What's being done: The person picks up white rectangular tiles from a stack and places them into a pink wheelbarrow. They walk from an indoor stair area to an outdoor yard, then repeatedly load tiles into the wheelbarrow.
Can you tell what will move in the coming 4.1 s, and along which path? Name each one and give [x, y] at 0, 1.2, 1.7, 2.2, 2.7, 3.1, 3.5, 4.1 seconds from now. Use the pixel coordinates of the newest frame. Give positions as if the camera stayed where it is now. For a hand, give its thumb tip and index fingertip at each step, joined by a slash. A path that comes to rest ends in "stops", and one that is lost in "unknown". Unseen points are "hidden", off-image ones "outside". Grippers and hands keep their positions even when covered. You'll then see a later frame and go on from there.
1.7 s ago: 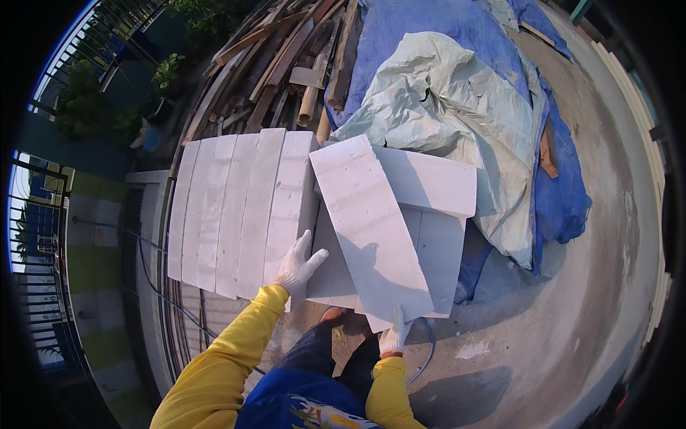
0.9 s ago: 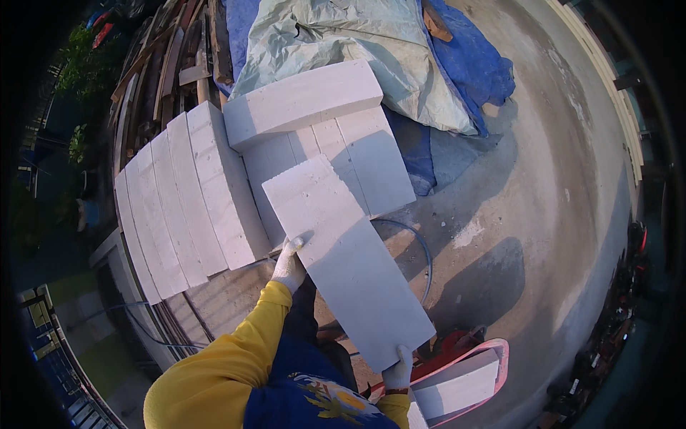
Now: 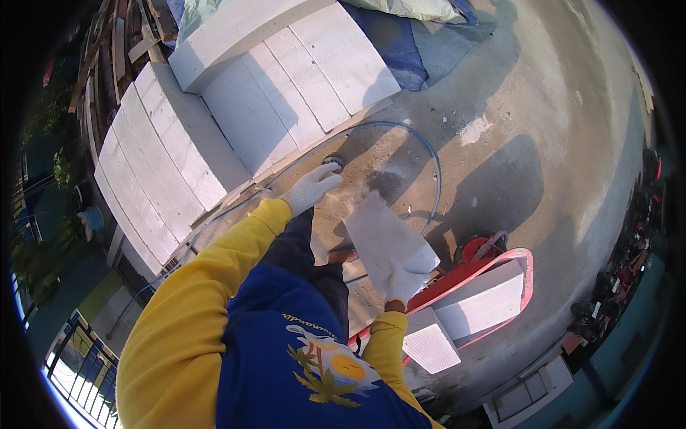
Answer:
white rectangular block: [388, 245] [389, 222] [394, 265] [453, 301] [450, 301] [448, 301] [438, 297] [459, 311]
left hand: [336, 182]/[334, 172] [289, 189]/[286, 189] [356, 151]/[367, 163] [471, 261]/[460, 253] [471, 297]/[457, 283] [471, 301]/[458, 292] [454, 285]/[439, 275] [315, 225]/[307, 218]
right hand: [397, 263]/[423, 270] [386, 238]/[426, 232] [462, 359]/[492, 335] [499, 364]/[493, 353] [488, 347]/[483, 342] [482, 345]/[478, 340] [478, 342]/[481, 349] [432, 324]/[438, 331]

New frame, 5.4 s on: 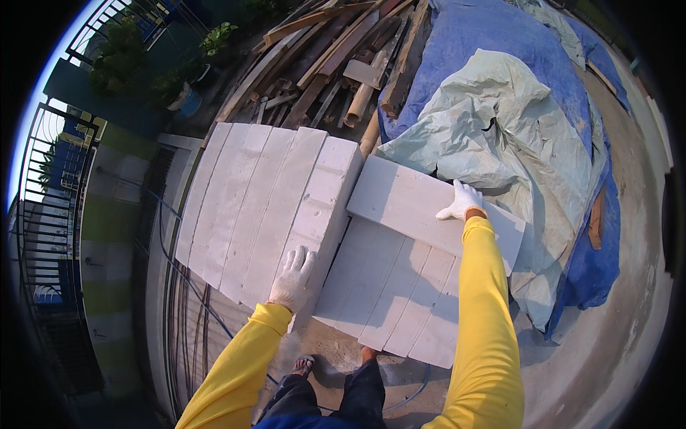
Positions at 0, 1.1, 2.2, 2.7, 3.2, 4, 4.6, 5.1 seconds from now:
white rectangular block: [431, 209] [416, 283] outside outside outside outside outside outside
left hand: [306, 288]/[310, 251] [305, 284]/[311, 248] outside outside outside outside outside outside
right hand: [442, 215]/[458, 181] [419, 306]/[428, 270] outside outside outside outside outside outside

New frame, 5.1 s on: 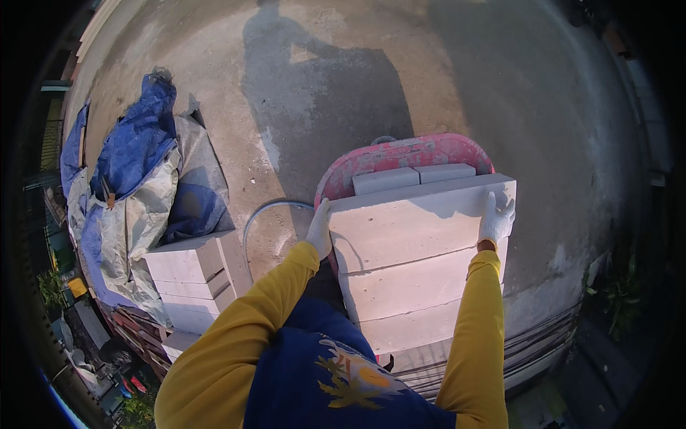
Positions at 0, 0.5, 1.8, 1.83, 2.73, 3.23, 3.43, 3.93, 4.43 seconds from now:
white rectangular block: [176, 265] [176, 265] [176, 265] [174, 266] [192, 265] [241, 243] [236, 248] [219, 263] [195, 276]
left hand: [325, 201]/[342, 203] [258, 293]/[259, 287] [187, 348]/[183, 357] [187, 348]/[183, 357] [186, 349]/[182, 357] [188, 350]/[182, 358] [188, 351]/[182, 359] [178, 287]/[183, 291] [168, 261]/[170, 263]
right hand: [490, 194]/[515, 198] [430, 297]/[451, 299] [162, 280]/[159, 268] [161, 281]/[157, 269] [178, 280]/[173, 271] [239, 237]/[254, 235] [247, 237]/[256, 238] [226, 255]/[238, 255] [220, 278]/[225, 284]

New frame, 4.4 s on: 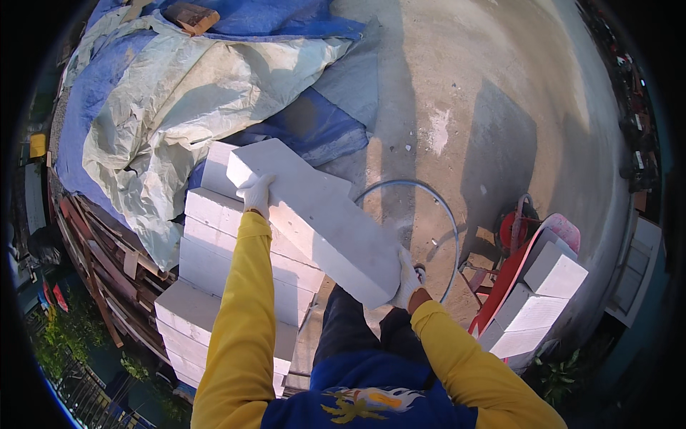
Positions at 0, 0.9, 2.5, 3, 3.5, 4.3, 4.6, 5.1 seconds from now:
white rectangular block: [313, 220] [460, 300] [508, 320] [491, 355] [513, 342] [511, 336] [516, 349] hidden
left hand: [274, 174]/[269, 176] [453, 281]/[436, 253] [543, 258]/[528, 260] [486, 327]/[483, 327] [499, 329]/[500, 329] [489, 326]/[487, 325] [410, 337]/[403, 328] [295, 323]/[278, 318]
right hand: [403, 249]/[381, 256] [492, 351]/[478, 344] [511, 359]/[504, 352] [532, 359]/[522, 353] [555, 334]/[545, 332] [550, 326]/[553, 323] [531, 334]/[541, 328] [453, 257]/[457, 240]

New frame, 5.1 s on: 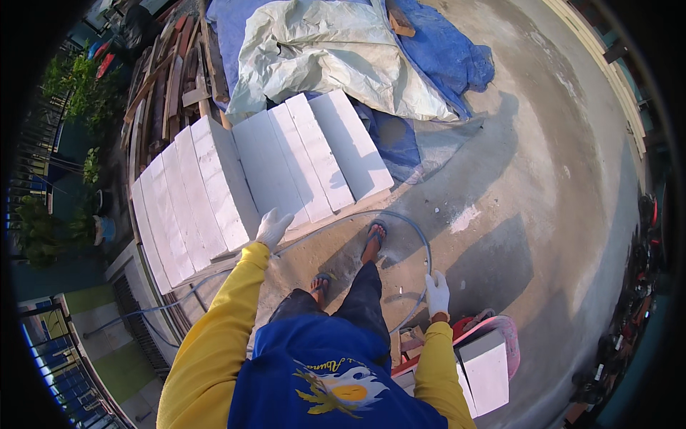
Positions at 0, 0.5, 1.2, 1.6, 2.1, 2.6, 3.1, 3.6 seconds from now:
white rectangular block: [352, 143] [352, 143] [352, 143] [346, 147] [348, 149] [352, 136] [355, 126] [354, 130]
left hand: [291, 216]/[275, 209] [330, 180]/[298, 164] [335, 182]/[302, 166] stops
right hand: [427, 278]/[436, 273] [383, 166]/[390, 168] [381, 163]/[381, 172] [395, 179]/[384, 192] [412, 187]/[400, 198] [386, 154]/[385, 155] [376, 168]/[389, 153] [370, 174]/[386, 145]

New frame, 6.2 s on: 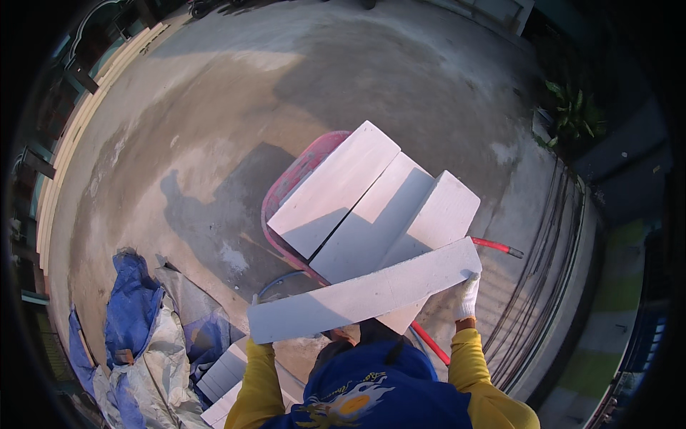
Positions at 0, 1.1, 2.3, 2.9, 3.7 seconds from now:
white rectangular block: [364, 290] [379, 211] [353, 254] hidden hidden
left hand: [264, 301]/[277, 298] [319, 276]/[332, 270] [278, 404]/[281, 406] outside outside
right hand: [479, 272]/[474, 261] [426, 138]/[426, 151] [327, 252]/[337, 231] [248, 375]/[259, 367] [238, 379]/[217, 369]

